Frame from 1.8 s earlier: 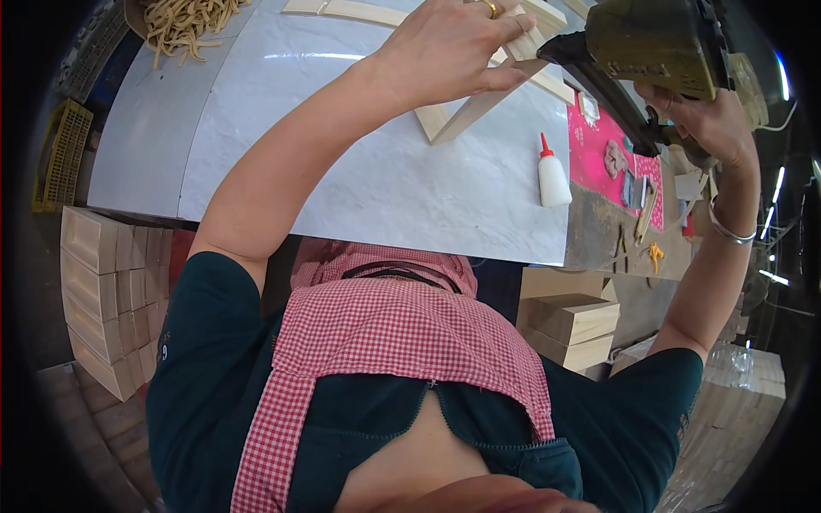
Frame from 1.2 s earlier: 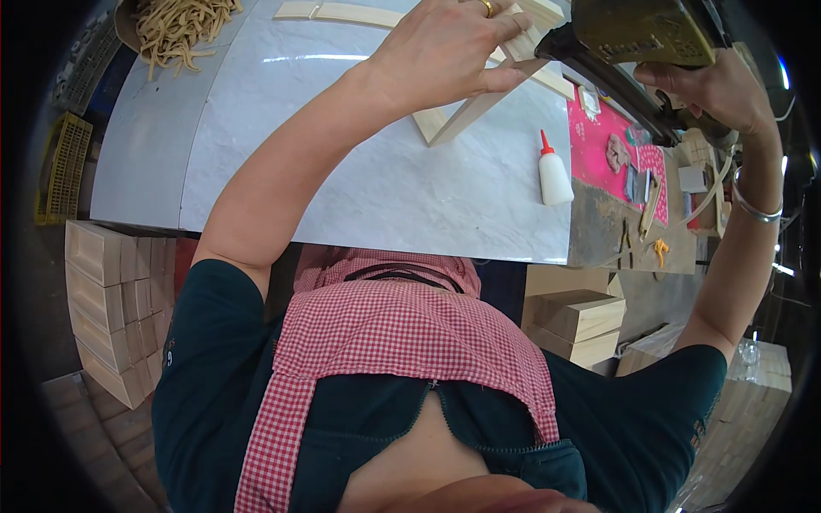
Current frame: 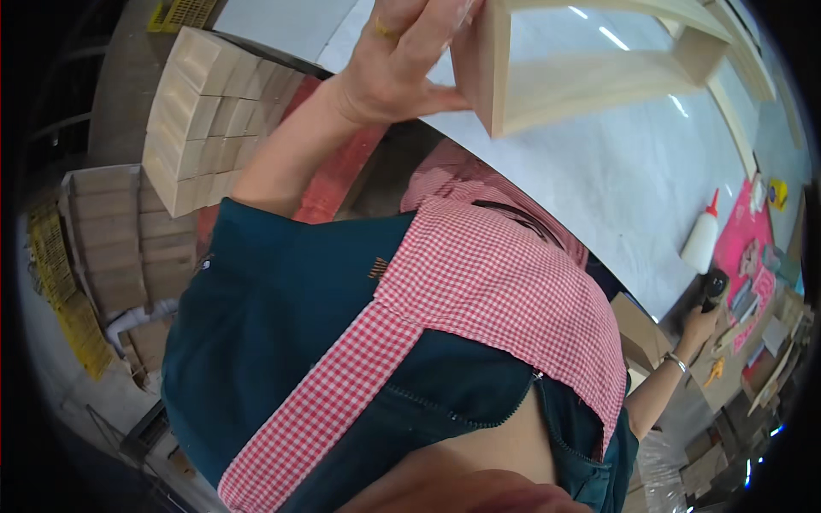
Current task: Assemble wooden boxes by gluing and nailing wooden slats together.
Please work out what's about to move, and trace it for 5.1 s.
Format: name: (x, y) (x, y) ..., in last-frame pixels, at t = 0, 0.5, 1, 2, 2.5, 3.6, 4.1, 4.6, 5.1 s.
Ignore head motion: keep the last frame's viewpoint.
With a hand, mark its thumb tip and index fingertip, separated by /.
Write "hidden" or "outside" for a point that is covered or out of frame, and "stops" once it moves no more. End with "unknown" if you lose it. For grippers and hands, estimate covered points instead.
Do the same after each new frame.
olive and black pneumatic nail gun: (713, 290) (703, 317) (704, 307) stops
rectangular wooden box frame: (584, 58) (636, 85) (587, 93) (573, 83) (595, 99) stops
white glue bottle with red nozzle: (702, 237) (702, 237) (703, 238) (704, 239) (663, 140) (613, 70) (641, 82) (678, 124) (692, 141)
left hand: (473, 93)/(473, 2) (531, 109)/outside (492, 89)/(487, 6) (500, 91)/(482, 9) (516, 77)/(523, 48) (509, 78)/(516, 65) (507, 78)/(513, 63) (505, 76)/(509, 61) (503, 76)/(507, 61)
right hand: (698, 306)/(712, 302) (707, 272)/(715, 271) (688, 238)/(709, 246) (694, 241)/(712, 255) (673, 151)/(696, 140) (605, 78)/(649, 63) (633, 87)/(673, 80) (669, 123)/(702, 124) (682, 138)/(712, 140)

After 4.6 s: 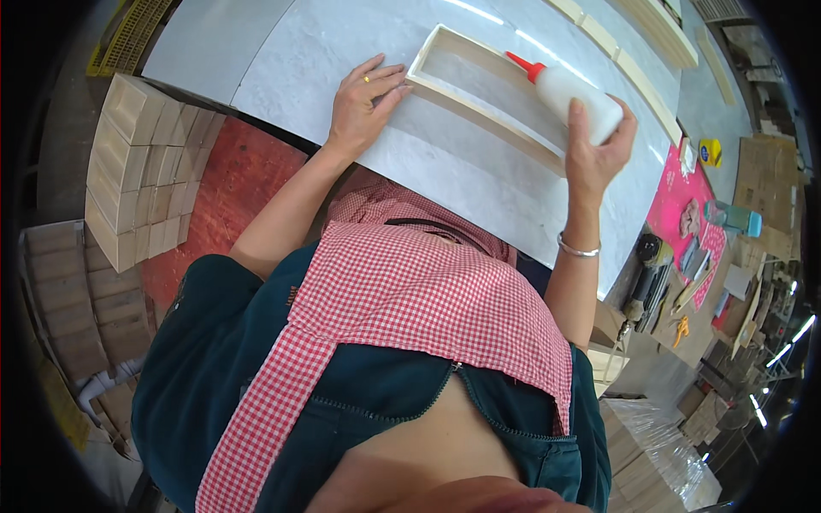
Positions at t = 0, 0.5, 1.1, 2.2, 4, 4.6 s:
white glue bottle with red nozzle: (575, 103) (592, 115) (639, 174) (528, 135) (651, 208) (684, 196)
left hand: (404, 91)/(408, 77) (402, 92)/(406, 77) (399, 91)/(404, 76) (407, 91)/(412, 78) (386, 92)/(390, 79) (355, 89)/(364, 73)
right hand: (571, 104)/(608, 98) (588, 117)/(622, 112) (636, 172)/(664, 174) (528, 137)/(563, 124) (648, 217)/(666, 225) (686, 208)/(686, 217)

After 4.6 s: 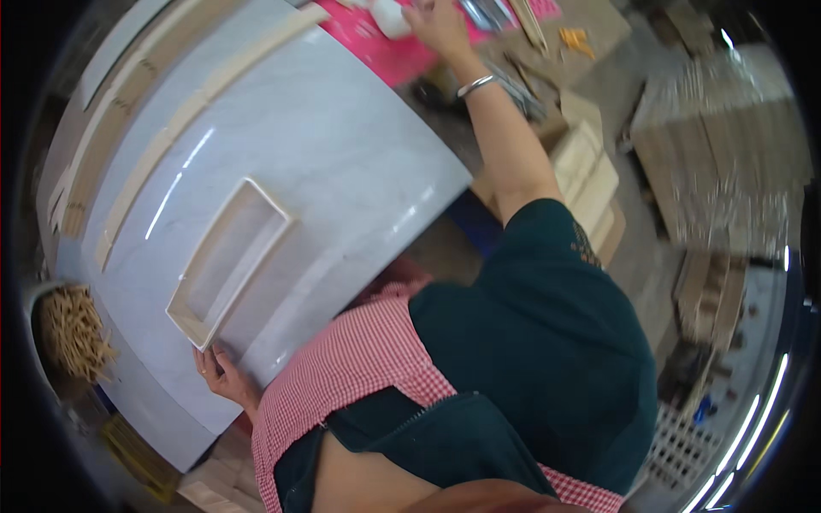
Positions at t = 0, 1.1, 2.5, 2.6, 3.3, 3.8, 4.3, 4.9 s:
olive and black pneumatic nail gun: (494, 92) (494, 92) (494, 92) (494, 92) (494, 92) (494, 92) (494, 92) (466, 84)
flat rectangular wooden panel: hidden (613, 103) (223, 272) (222, 272) (229, 257) (231, 250) (226, 262) (230, 261)
left hand: (216, 354)/(206, 343) (220, 339)/(200, 336) (212, 342)/(205, 340) (212, 339)/(206, 338) (211, 347)/(202, 345) (229, 310)/(205, 299) (285, 247)/(249, 232) (291, 237)/(253, 207)
right hand: (406, 15)/(422, 14) (590, 126)/(617, 125) (269, 213)/(220, 211) (276, 205)/(224, 207) (313, 201)/(312, 198) (292, 177)/(286, 173) (264, 183)/(262, 175) (480, 112)/(492, 87)

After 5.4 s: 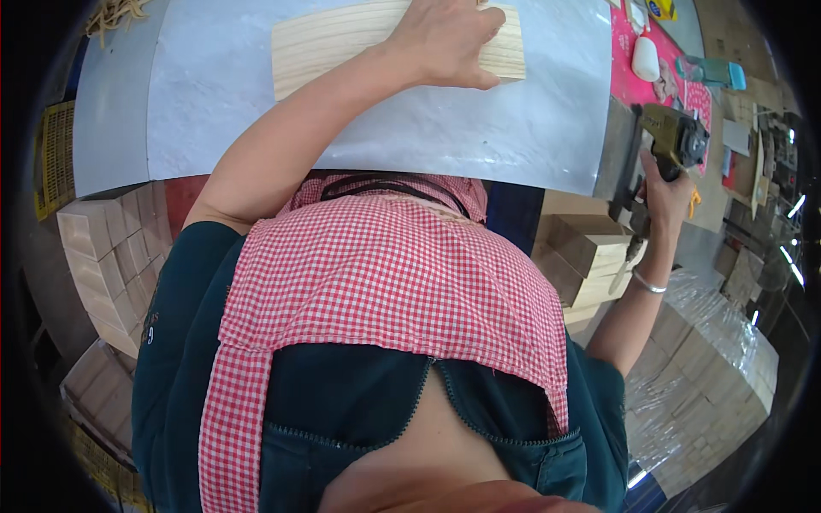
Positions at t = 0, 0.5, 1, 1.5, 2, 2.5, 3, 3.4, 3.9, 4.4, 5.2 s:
olive and black pneumatic nail gun: (665, 147) (605, 130) (599, 120) (602, 90) (595, 44) (583, 29) (578, 63) (557, 82) (556, 78) (470, 70) (422, 40)
flat rectangular wooden panel: (398, 46) (403, 55) (405, 56) (403, 57) (405, 64) (402, 63) (396, 44) (434, 30) (442, 32) (456, 22) (440, 13)
left hand: (490, 76)/(478, 39) (500, 87)/(491, 50) (500, 79)/(498, 41) (507, 81)/(506, 42) (493, 84)/(496, 45) (494, 79)/(497, 42) (325, 90)/(322, 47) (396, 74)/(386, 28) (405, 82)/(397, 36) (384, 84)/(381, 34) (400, 80)/outside
right hand: (646, 156)/(653, 164) (587, 150)/(594, 166) (581, 147)/(588, 161) (583, 118)/(588, 135) (587, 74)/(593, 91) (578, 59)/(589, 78) (576, 96)/(587, 112) (547, 123)/(561, 134) (545, 121)/(561, 128) (491, 122)/(512, 116) (454, 101)/(482, 85)

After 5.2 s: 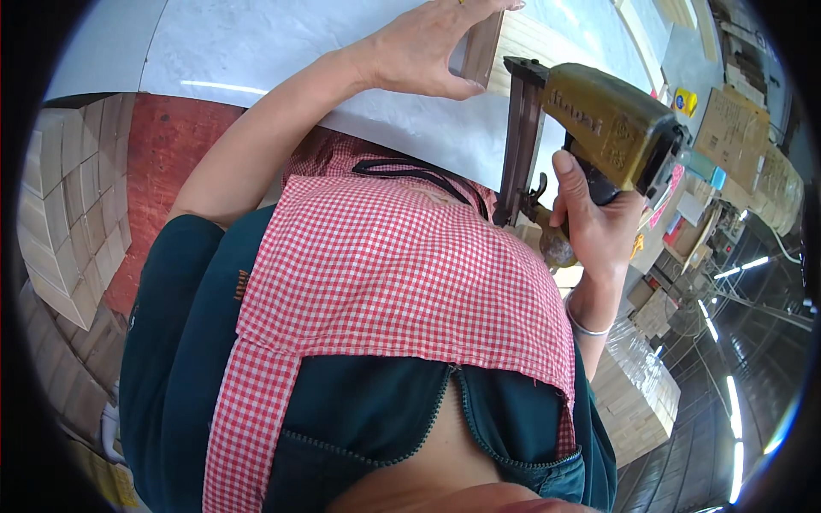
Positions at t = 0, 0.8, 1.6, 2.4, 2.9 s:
olive and black pneumatic nail gun: (600, 135) (603, 94) (622, 63) (648, 106) (665, 143)
rectangular wooden box frame: (481, 54) (481, 44) (477, 43) (470, 29) (467, 15)
flat rectangular wooden panel: (552, 54) (546, 65) (546, 62) (557, 81) (557, 72)
left hand: (481, 88)/(516, 12) (488, 75)/outside (475, 86)/(478, 4) (511, 95)/(541, 62) (514, 89)/(541, 54)
right hand: (557, 159)/(573, 149) (570, 120)/(583, 121) (600, 83)/(607, 94) (633, 120)/(632, 129) (654, 144)/(649, 154)

